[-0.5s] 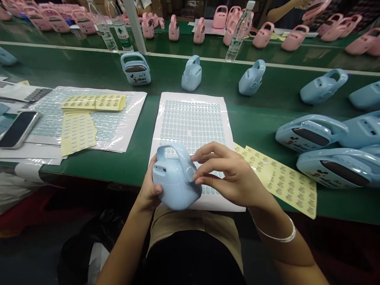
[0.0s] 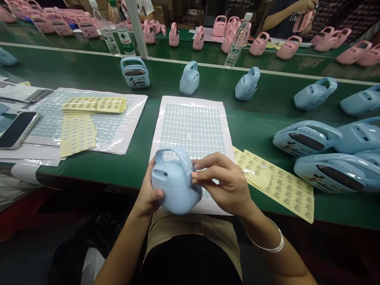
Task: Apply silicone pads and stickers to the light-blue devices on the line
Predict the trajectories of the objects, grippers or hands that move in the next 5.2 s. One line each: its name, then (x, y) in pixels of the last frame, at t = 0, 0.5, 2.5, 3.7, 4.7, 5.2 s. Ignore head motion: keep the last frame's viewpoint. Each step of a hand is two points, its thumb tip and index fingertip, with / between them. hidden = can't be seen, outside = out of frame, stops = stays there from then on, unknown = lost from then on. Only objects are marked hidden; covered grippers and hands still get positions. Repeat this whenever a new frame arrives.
light-blue device with handle: (176, 182) (173, 186) (217, 69) stops
light-blue device with handle: (247, 85) (247, 85) (226, 136) (257, 137) (250, 135) (252, 136)
left hand: (161, 192)/(163, 154) (162, 199)/(159, 156) (229, 172)/(195, 126) (243, 128)/(256, 134) (228, 124)/(255, 131) (226, 125)/(251, 129)
right hand: (194, 179)/(193, 184) (191, 187)/(187, 150) (223, 115)/(224, 102) (264, 165)/(263, 170) (268, 146)/(266, 151) (272, 150)/(267, 153)

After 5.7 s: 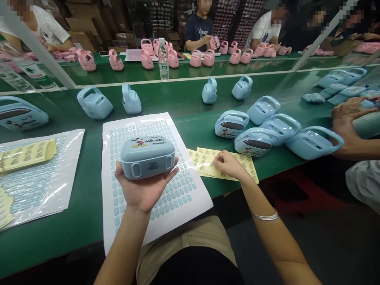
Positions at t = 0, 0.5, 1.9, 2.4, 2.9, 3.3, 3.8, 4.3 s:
light-blue device with handle: (148, 157) (82, 194) hidden hidden (104, 228) (45, 214) (86, 205) (144, 190)
left hand: (118, 159)/(150, 143) (28, 220)/(63, 179) unknown
right hand: (214, 160)/(215, 164) (154, 232)/(148, 234) (137, 228)/(139, 223) (143, 229)/(143, 220) (161, 229)/(138, 204) (122, 244)/(123, 241) (129, 226)/(129, 218) (153, 210)/(147, 218)

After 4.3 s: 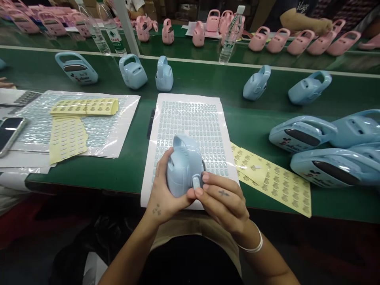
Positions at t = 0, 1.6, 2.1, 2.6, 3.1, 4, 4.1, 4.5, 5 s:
light-blue device with handle: (185, 167) (186, 76) (200, 69) stops
light-blue device with handle: (256, 83) (256, 83) (256, 83) (254, 69) (229, 175) (262, 131) (261, 132) (266, 133) (263, 139)
left hand: (197, 194)/(173, 149) (182, 131)/(177, 120) (191, 146)/(193, 138) (189, 139)/(187, 131) (188, 155)/(205, 149) (239, 129)/(243, 132) (238, 129)/(243, 132) (249, 118)/(249, 128) (247, 119)/(250, 134)
right hand: (197, 191)/(193, 197) (187, 55)/(188, 50) (215, 56)/(219, 55) (251, 69)/(250, 68) (221, 130)/(218, 131) (258, 164)/(257, 170) (264, 166)/(262, 172) (279, 154)/(277, 157) (273, 148)/(271, 151)

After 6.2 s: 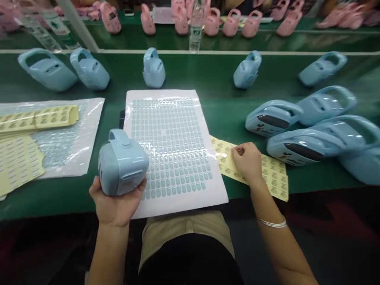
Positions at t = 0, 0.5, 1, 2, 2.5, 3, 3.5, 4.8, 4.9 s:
light-blue device with handle: (122, 164) (109, 190) (121, 192) (148, 197) (157, 187) (159, 181) (160, 176) (176, 199) (175, 193)
left hand: (99, 172)/(117, 157) (59, 193)/(90, 167) unknown
right hand: (233, 149)/(234, 151) (150, 211)/(146, 211) (129, 201)/(132, 205) (159, 205)/(154, 205) (193, 181)/(163, 160) (201, 191)/(198, 181) (201, 194)/(197, 193) (197, 223)/(186, 199) (208, 215)/(181, 181)

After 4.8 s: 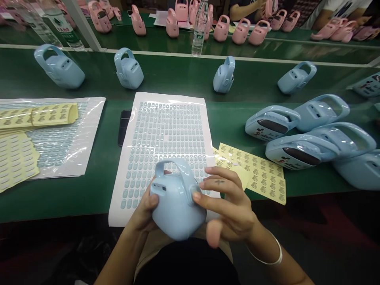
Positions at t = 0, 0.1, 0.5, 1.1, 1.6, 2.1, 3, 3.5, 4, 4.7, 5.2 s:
light-blue device with handle: (177, 201) (176, 195) (161, 138) (178, 67) (165, 74) stops
light-blue device with handle: (224, 76) (224, 76) (224, 76) (224, 76) (205, 56) (183, 203) (170, 190) hidden hidden (165, 192) (165, 188)
left hand: (157, 193)/(173, 172) (154, 183)/(180, 178) (142, 155)/(169, 154) (129, 169)/(136, 164) (146, 171)/(156, 166) (151, 221)/(175, 193) (138, 202)/(160, 180) unknown
right hand: (202, 226)/(191, 201) (215, 217)/(186, 183) (152, 97)/(157, 99) (182, 53)/(187, 53) (223, 67)/(216, 64) (172, 160)/(165, 156) (218, 206)/(219, 196) (202, 222)/(202, 220) (192, 209)/(189, 205) (189, 189)/(179, 197) (197, 192)/(193, 191)

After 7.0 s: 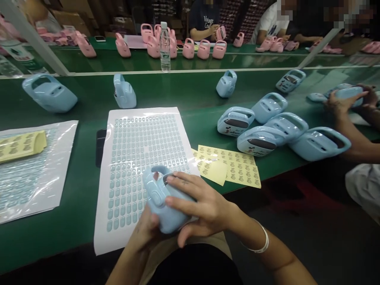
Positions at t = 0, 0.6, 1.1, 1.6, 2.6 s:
light-blue device with handle: (168, 199) (183, 181) (167, 179) stops
left hand: (154, 204)/(165, 175) (163, 180)/(180, 166) (138, 174)/(166, 161) (135, 174)/(163, 159) (141, 180)/(161, 156)
right hand: (178, 247)/(167, 203) (213, 160)/(211, 162) (216, 162)/(218, 168) (184, 182)/(187, 185) (193, 184)/(193, 186)

